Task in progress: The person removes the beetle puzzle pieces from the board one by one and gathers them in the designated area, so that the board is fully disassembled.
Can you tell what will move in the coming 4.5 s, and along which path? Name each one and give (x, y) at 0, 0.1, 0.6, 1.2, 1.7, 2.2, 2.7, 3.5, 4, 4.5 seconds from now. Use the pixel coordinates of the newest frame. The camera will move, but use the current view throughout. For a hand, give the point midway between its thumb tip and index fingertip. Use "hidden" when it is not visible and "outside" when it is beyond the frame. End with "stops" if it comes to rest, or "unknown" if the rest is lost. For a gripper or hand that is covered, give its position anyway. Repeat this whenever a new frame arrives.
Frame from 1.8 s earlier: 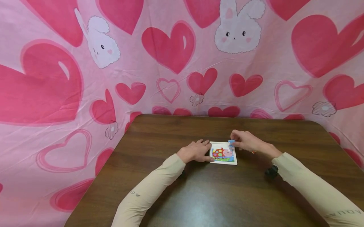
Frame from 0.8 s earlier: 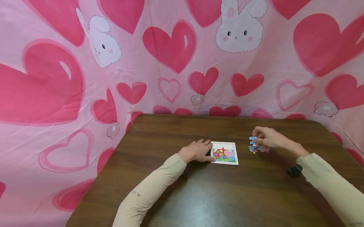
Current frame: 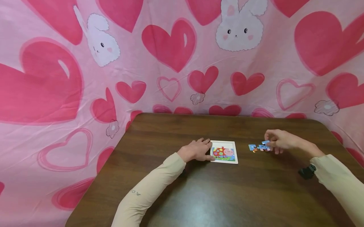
sky-blue corner puzzle piece: (266, 144) (266, 144) (271, 145) (273, 147) (273, 148) hidden hidden hidden (275, 146) (275, 146)
right hand: (269, 144) (270, 144) (274, 145) (277, 146) (276, 147) (270, 146) (258, 144) (240, 144) (231, 145) (222, 147)

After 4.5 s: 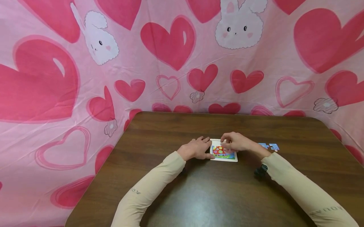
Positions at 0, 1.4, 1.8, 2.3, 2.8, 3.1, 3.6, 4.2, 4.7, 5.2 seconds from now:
red spotted edge puzzle piece: (216, 149) (218, 148) (218, 147) (219, 147) (224, 147) (231, 146) (240, 146) (253, 150) (256, 152) (256, 152)
right hand: (222, 146) (219, 147) (218, 150) (221, 150) (226, 150) (231, 150) (243, 148) (256, 151) (259, 151) (259, 152)

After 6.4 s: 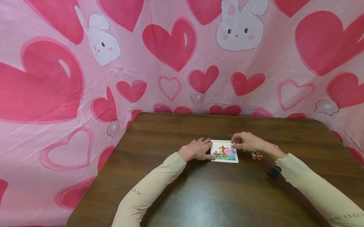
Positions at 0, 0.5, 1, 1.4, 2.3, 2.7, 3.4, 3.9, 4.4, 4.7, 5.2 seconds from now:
red and yellow center puzzle piece: (224, 151) (224, 151) (224, 151) (223, 150) (223, 150) (223, 149) (228, 145) (237, 145) (245, 146) (252, 148) (262, 151)
right hand: (233, 147) (227, 150) (225, 152) (225, 151) (226, 151) (225, 150) (231, 146) (241, 145) (248, 145) (255, 147) (266, 150)

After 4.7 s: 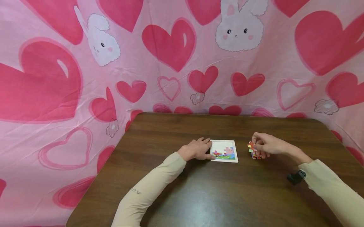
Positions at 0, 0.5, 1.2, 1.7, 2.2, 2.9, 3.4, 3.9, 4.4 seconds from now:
red and yellow center puzzle piece: (251, 148) (262, 151) (267, 154) stops
right hand: (255, 147) (265, 150) (271, 154) (268, 154) (257, 151) (239, 148) (235, 151) stops

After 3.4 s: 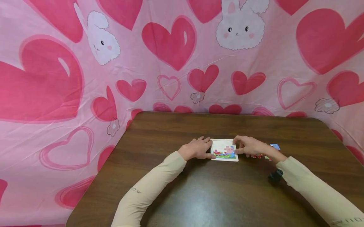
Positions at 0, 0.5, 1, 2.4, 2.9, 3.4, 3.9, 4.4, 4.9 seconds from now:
pink and blue puzzle piece: (230, 149) (230, 149) (230, 149) (239, 148) (250, 149) (263, 151) (276, 154) (279, 156) (280, 157)
right hand: (235, 150) (234, 152) (234, 150) (241, 150) (253, 152) (266, 153) (279, 154) (281, 157) (283, 156)

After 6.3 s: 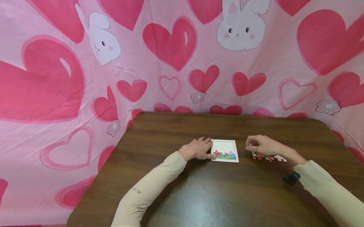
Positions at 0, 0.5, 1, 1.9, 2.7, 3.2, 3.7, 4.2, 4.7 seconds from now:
green and magenta corner puzzle piece: (218, 155) (218, 155) (218, 155) (218, 155) (218, 153) (223, 153) (235, 154) (252, 158) (261, 165)
right hand: (248, 150) (234, 152) (223, 154) (220, 156) (220, 154) (225, 153) (238, 154) (254, 158) (261, 164)

